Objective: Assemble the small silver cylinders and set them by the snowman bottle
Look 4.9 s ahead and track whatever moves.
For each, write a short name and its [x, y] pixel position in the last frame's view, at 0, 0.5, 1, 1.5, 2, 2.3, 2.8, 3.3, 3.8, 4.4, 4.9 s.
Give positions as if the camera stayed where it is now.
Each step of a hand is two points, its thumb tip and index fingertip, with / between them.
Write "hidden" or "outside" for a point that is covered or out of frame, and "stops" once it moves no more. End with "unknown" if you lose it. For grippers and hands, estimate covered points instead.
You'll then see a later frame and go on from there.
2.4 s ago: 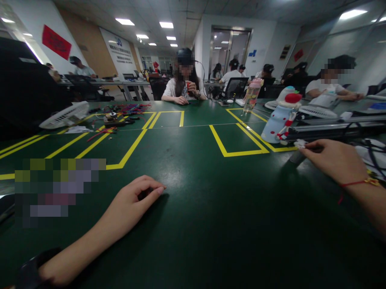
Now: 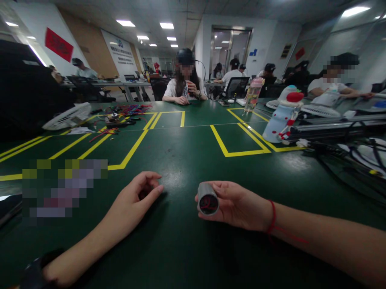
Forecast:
small silver cylinder: [207, 199] [208, 199] [204, 187] [206, 187] [214, 182] [286, 156] [298, 156] [298, 156] [298, 156] [298, 156] [284, 156]
tiny metal ring: hidden hidden [205, 183] [203, 190] [200, 197] [198, 195] [198, 195] hidden hidden hidden hidden
left hand: [164, 186]/[162, 177] [164, 187]/[162, 178] [174, 185]/[176, 178] [204, 180]/[208, 180] [200, 198]/[202, 196] [174, 181]/[176, 179] [168, 179]/[170, 183] [168, 179]/[169, 184] [167, 180]/[169, 185] stops
right hand: [214, 186]/[202, 189] [212, 185]/[203, 186] [207, 199]/[203, 171] [205, 200]/[200, 179] [216, 192]/[212, 173] [277, 158]/[283, 149] [208, 198]/[206, 184] [295, 146]/[298, 144] [302, 145]/[308, 147] [305, 146]/[309, 149] [281, 160]/[288, 149]

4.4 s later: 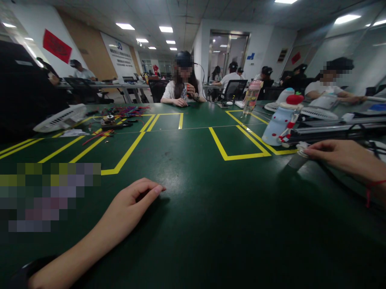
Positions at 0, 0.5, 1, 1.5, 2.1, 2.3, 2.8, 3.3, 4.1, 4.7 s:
small silver cylinder: [299, 159] [285, 160] [212, 199] [270, 161] [208, 207] [204, 206] [206, 203] [247, 168] [301, 159] [301, 159]
tiny metal ring: hidden hidden hidden hidden hidden [204, 201] [198, 186] [195, 209] hidden hidden
left hand: [163, 188]/[166, 192] [165, 189]/[166, 193] [164, 190]/[165, 194] [165, 189]/[167, 195] [165, 189]/[166, 193] [168, 193]/[171, 189] [196, 188]/[198, 190] [171, 194]/[175, 188] [151, 192]/[153, 193] [153, 190]/[155, 195]
right hand: [305, 149]/[309, 152] [282, 164]/[288, 152] [214, 183]/[205, 196] [265, 166]/[272, 153] [218, 217]/[209, 206] [208, 222]/[202, 190] [208, 225]/[202, 189] [246, 177]/[247, 161] [210, 195]/[209, 191] [304, 149]/[307, 148]

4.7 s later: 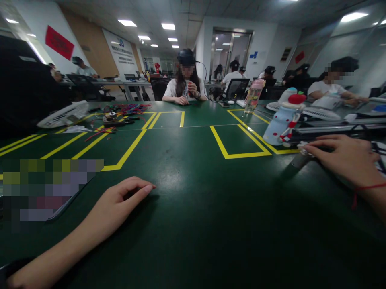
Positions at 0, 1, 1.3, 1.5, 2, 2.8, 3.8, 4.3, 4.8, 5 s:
small silver cylinder: [302, 158] [302, 158] [302, 158] [302, 158] [272, 165] [202, 195] [281, 156] [304, 160] stops
tiny metal ring: hidden hidden hidden hidden hidden [201, 191] [197, 202] [197, 202] hidden hidden
left hand: [154, 186]/[155, 191] [153, 188]/[154, 191] [152, 187]/[154, 192] [153, 187]/[156, 193] [157, 185]/[160, 187] [199, 195]/[204, 188] [154, 184]/[156, 183] [150, 182]/[151, 185] [152, 182]/[151, 187] [150, 183]/[150, 188]

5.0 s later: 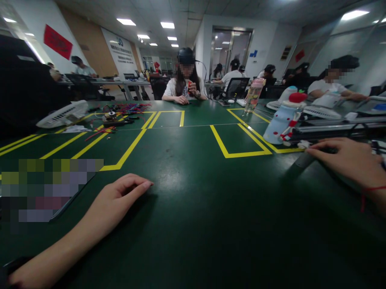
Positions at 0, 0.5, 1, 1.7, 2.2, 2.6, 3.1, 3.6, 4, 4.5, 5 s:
small silver cylinder: [305, 159] [305, 159] [305, 159] [290, 152] [208, 205] [204, 194] [205, 193] [220, 180] [297, 157] stops
tiny metal ring: hidden hidden hidden hidden hidden [204, 190] [197, 179] [198, 203] [198, 203] hidden hidden
left hand: [151, 182]/[151, 187] [152, 182]/[152, 189] [152, 183]/[153, 189] [156, 186]/[158, 187] [213, 218]/[214, 196] [200, 193]/[205, 184] [195, 182]/[197, 183] [193, 196]/[195, 192] [152, 180]/[154, 182] [154, 182]/[155, 186] [154, 182]/[155, 188]

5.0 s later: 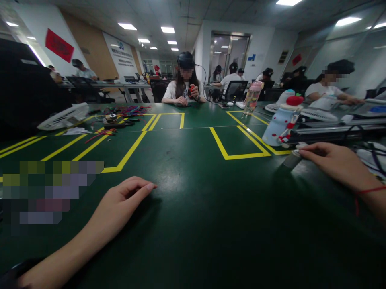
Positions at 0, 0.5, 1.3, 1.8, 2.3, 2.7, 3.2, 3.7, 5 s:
small silver cylinder: [293, 159] [293, 159] [274, 162] [208, 208] [203, 196] [209, 194] [277, 153] [293, 156] [293, 156]
tiny metal ring: hidden hidden hidden hidden hidden [197, 199] [196, 207] stops
left hand: [155, 184]/[155, 190] [155, 186]/[155, 190] [161, 189]/[162, 192] [205, 218]/[211, 198] [202, 193]/[208, 191] [195, 200]/[199, 198] [156, 184]/[161, 177] [151, 180]/[153, 174] [151, 183]/[153, 178]
right hand: [302, 152]/[304, 152] [298, 152]/[300, 151] [273, 162]/[281, 156] [210, 186]/[202, 198] [200, 211]/[203, 185] [210, 207]/[206, 182] [269, 158]/[276, 148] [223, 195]/[220, 177] [297, 147]/[301, 148]

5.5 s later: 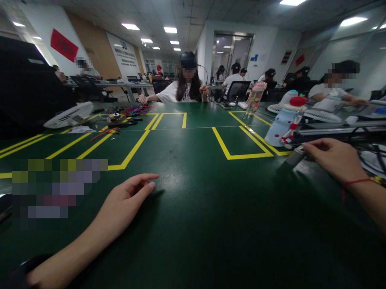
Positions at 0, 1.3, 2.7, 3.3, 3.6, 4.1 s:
small silver cylinder: [296, 157] [238, 173] [288, 155] [298, 156] stops
right hand: [303, 146]/[307, 148] [244, 182]/[248, 163] [281, 159]/[289, 151] [201, 213]/[201, 204] [281, 150]/[281, 149] [306, 148]/[309, 149]

